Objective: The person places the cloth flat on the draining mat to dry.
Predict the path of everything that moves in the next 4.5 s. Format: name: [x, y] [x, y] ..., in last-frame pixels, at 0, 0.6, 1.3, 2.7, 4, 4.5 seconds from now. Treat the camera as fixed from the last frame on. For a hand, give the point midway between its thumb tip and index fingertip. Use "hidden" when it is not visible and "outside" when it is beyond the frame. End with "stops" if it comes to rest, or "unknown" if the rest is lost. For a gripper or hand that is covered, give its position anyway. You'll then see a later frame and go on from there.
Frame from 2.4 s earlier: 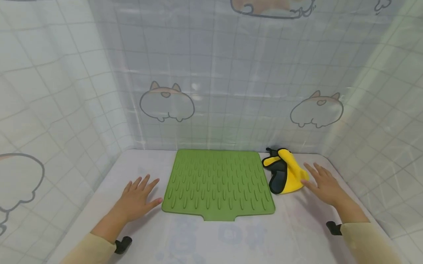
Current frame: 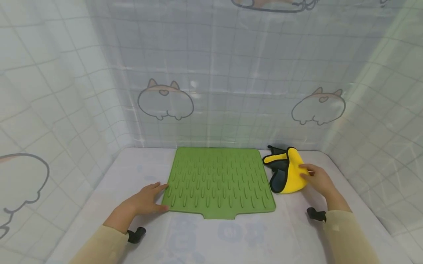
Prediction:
yellow cloth with black trim: [288, 171] [287, 169] [286, 166] [263, 165] [222, 162] [216, 170]
right hand: [295, 172] [296, 165] [296, 157] [267, 143] [216, 142] [204, 151]

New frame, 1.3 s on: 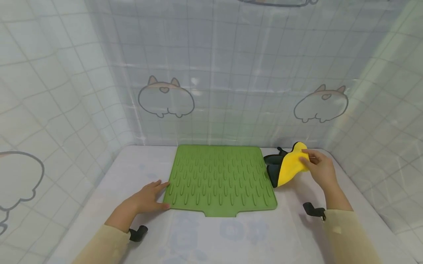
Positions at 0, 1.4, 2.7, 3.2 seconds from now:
yellow cloth with black trim: [288, 164] [265, 163] [223, 160] [217, 168]
right hand: [298, 154] [269, 141] [217, 139] [205, 149]

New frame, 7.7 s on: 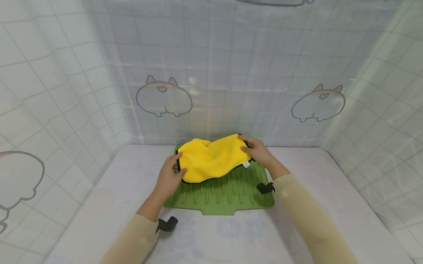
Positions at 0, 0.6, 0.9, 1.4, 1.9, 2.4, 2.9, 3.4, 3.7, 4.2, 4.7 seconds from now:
yellow cloth with black trim: [213, 158] [221, 160] [222, 165] [220, 174] [220, 177] stops
left hand: [178, 162] [180, 164] [180, 166] [180, 174] [183, 184] [181, 186] [180, 184] [178, 189] [178, 188] [178, 175] [180, 167]
right hand: [234, 142] [247, 144] [247, 153] [245, 172] [246, 175] [246, 178] [247, 185] [247, 185] [247, 185] [245, 173] [243, 169]

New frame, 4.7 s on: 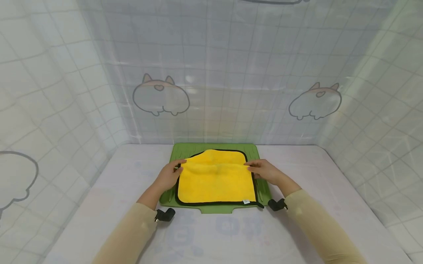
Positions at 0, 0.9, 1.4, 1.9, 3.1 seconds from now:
left hand: [178, 165] [178, 180] [179, 170] [182, 168] [183, 153]
right hand: [241, 167] [245, 181] [243, 170] [239, 166] [240, 152]

